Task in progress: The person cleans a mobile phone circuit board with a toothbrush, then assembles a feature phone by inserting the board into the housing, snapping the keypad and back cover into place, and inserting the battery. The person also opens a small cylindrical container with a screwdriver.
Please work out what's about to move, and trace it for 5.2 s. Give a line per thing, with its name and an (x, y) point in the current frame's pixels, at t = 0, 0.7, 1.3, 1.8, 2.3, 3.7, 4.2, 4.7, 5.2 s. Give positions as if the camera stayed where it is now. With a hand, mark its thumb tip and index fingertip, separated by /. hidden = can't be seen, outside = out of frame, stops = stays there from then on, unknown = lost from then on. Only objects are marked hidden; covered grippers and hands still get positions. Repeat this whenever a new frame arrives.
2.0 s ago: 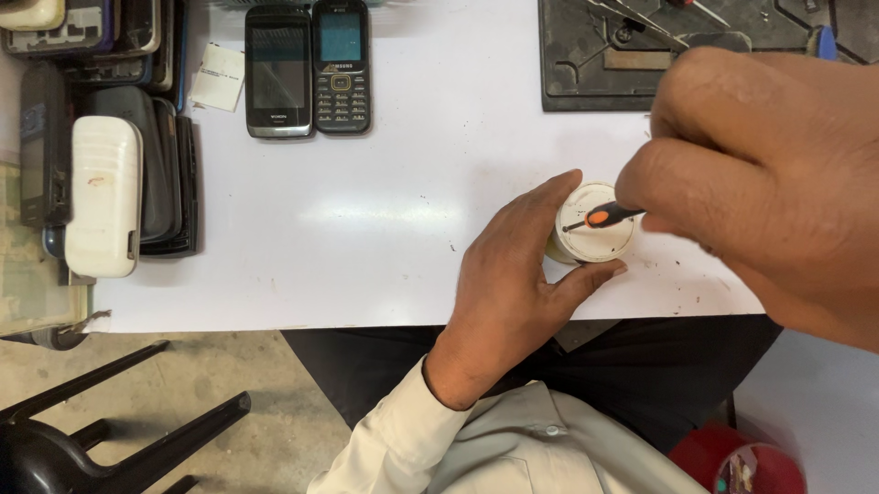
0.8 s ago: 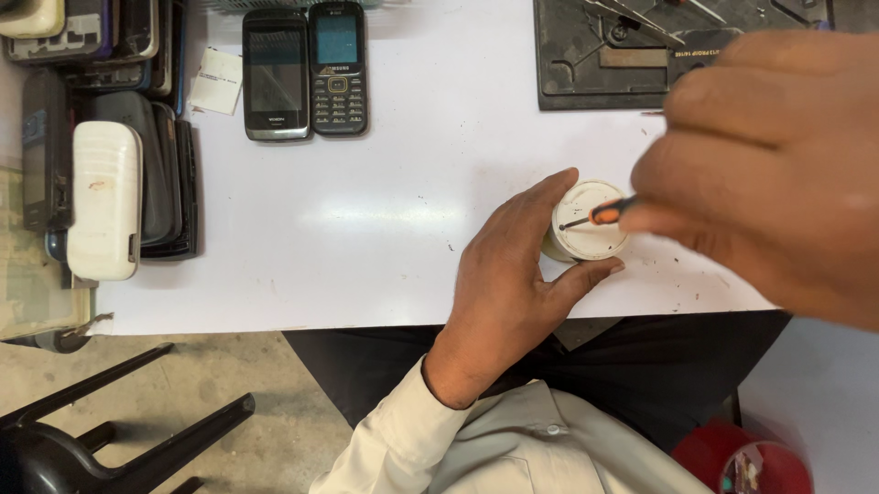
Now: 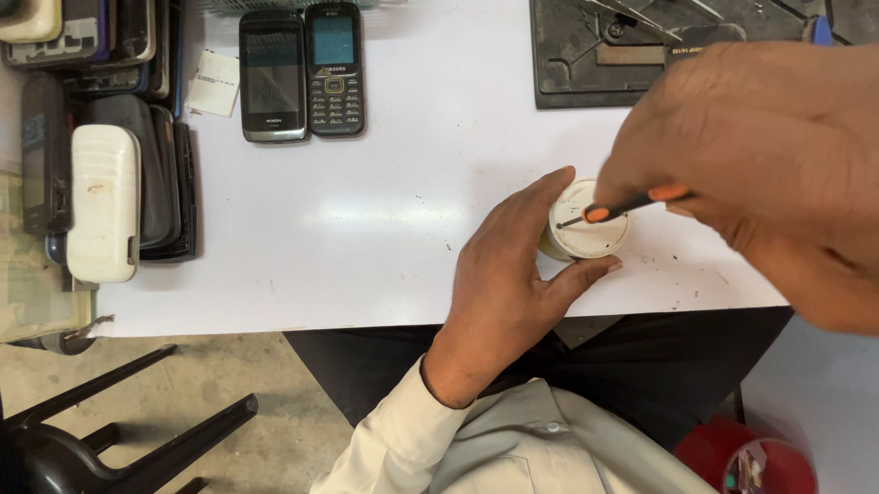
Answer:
small green cylindrical container with white lid: (586, 221) (588, 219) (587, 219) (559, 231) (582, 220) (594, 218) stops
black and orange screwdriver: (643, 199) (658, 188) (723, 196) (777, 204) hidden (744, 157) (716, 184) (705, 199) (705, 185)
tiny dark screw: (559, 226) (561, 226) (653, 141) stops
tiny dark screw: hidden hidden (623, 207) (623, 207) (623, 207) (653, 194) (628, 215) (645, 210) (635, 214)
left hand: (618, 269)/(569, 173) (618, 268)/(569, 170) (615, 268)/(562, 168) (596, 266)/(532, 148) (604, 263)/(557, 169) (615, 261)/(584, 164) stops
right hand: (657, 221)/(611, 168) (664, 237)/(620, 157) (676, 167)/(673, 141) (571, 246)/(567, 206) (666, 143)/(678, 129) (798, 125)/(789, 98) (721, 194)/(765, 161) (716, 243)/(726, 181) (752, 207)/(748, 167)

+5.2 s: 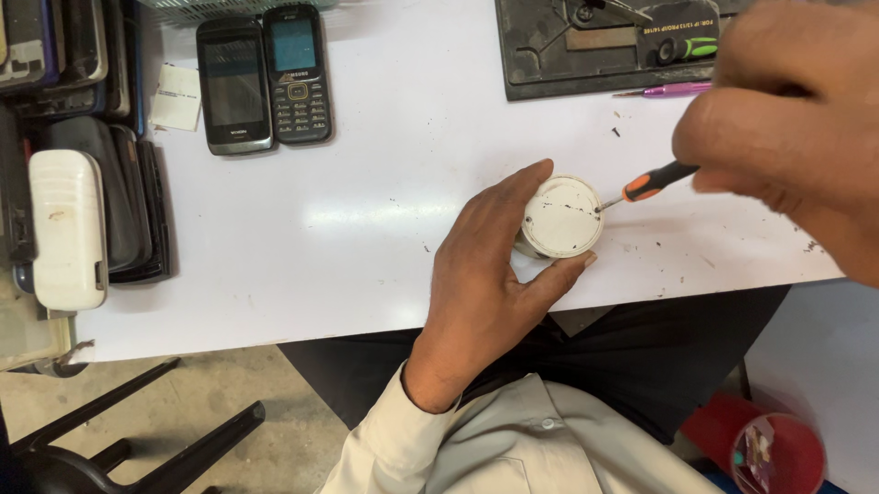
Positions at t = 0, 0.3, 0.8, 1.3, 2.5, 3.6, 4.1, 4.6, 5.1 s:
black and orange screwdriver: (673, 173) (686, 166) (663, 193) (679, 178) (665, 194) (694, 168) (704, 169) (739, 180) (694, 163)
right hand: (722, 193)/(715, 152) (703, 208)/(684, 176) (721, 225)/(688, 200) (710, 208)/(721, 159) (700, 221)/(675, 172) (701, 179)/(684, 101) (703, 203)/(701, 131) (734, 203)/(710, 182) (652, 192)/(669, 173)

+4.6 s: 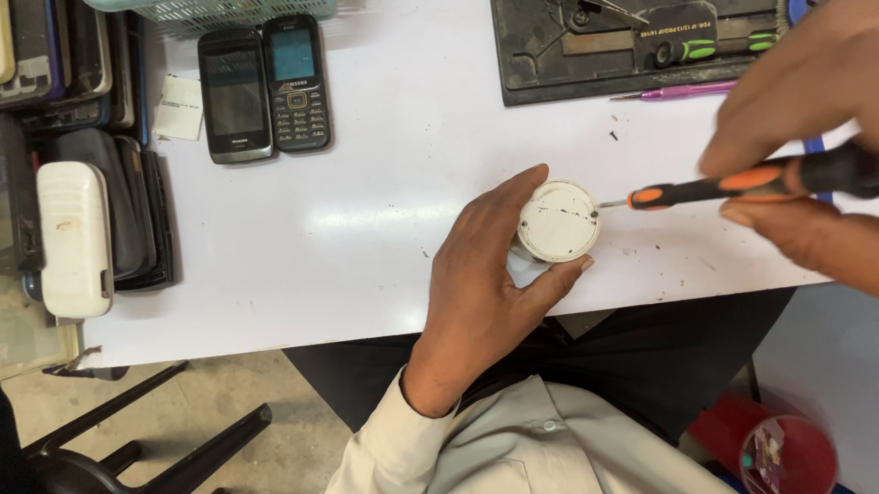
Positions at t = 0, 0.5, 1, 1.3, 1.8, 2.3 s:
black and orange screwdriver: (735, 184) (685, 170) hidden hidden hidden (629, 187)
tiny dark screw: (593, 214) (593, 214) (599, 178) (603, 158) (608, 128) (594, 115)
left hand: (582, 267)/(539, 169) (581, 265)/(540, 170) (577, 268)/(538, 168) (574, 269)/(526, 165) (566, 264)/(513, 178) (561, 266)/(520, 173)
right hand: (730, 207)/(706, 187) (644, 198)/(661, 179) (588, 224)/(608, 196) (622, 178)/(634, 153) (628, 132)/(631, 113) (568, 264)/(562, 167)

